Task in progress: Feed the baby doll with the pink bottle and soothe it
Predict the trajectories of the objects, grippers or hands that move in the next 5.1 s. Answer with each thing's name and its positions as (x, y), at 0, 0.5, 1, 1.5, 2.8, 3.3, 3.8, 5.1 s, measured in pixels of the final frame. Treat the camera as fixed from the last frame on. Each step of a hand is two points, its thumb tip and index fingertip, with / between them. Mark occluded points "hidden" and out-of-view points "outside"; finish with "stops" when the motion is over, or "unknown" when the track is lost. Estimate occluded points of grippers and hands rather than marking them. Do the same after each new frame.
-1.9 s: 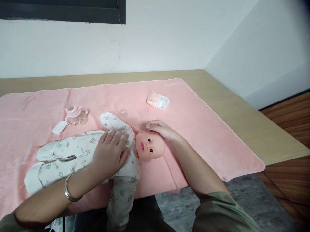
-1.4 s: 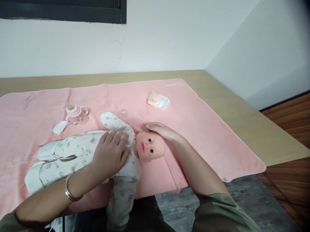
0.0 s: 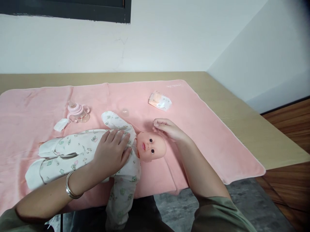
right hand: (152, 124)/(156, 130) (157, 122)/(154, 126) (146, 126)/(150, 133) (149, 125)/(159, 133) (147, 123)/(149, 133) (148, 123)/(155, 132) (159, 127)/(161, 134) (148, 123)/(155, 133)

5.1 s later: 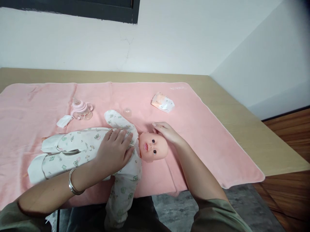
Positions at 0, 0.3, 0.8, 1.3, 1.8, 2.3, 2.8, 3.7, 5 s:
right hand: (151, 123)/(157, 133) (159, 123)/(159, 133) (162, 125)/(161, 133) (151, 126)/(159, 133) (158, 127)/(159, 135) (162, 126)/(160, 133) (149, 126)/(157, 133) (158, 129)/(160, 137) (152, 125)/(159, 135)

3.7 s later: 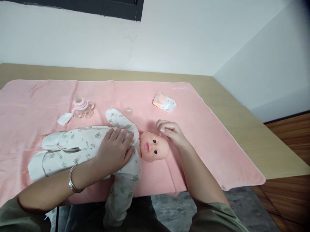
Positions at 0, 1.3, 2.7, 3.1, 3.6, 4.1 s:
right hand: (159, 129)/(161, 137) (153, 124)/(160, 135) (151, 134)/(151, 136) (150, 133)/(146, 135) (150, 130)/(143, 141) (152, 126)/(137, 141)

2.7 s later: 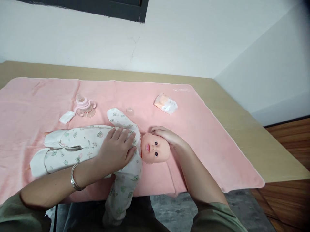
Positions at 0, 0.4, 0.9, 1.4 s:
right hand: (152, 134)/(152, 136) (151, 133)/(147, 135) (152, 130)/(144, 141) (154, 126)/(138, 141)

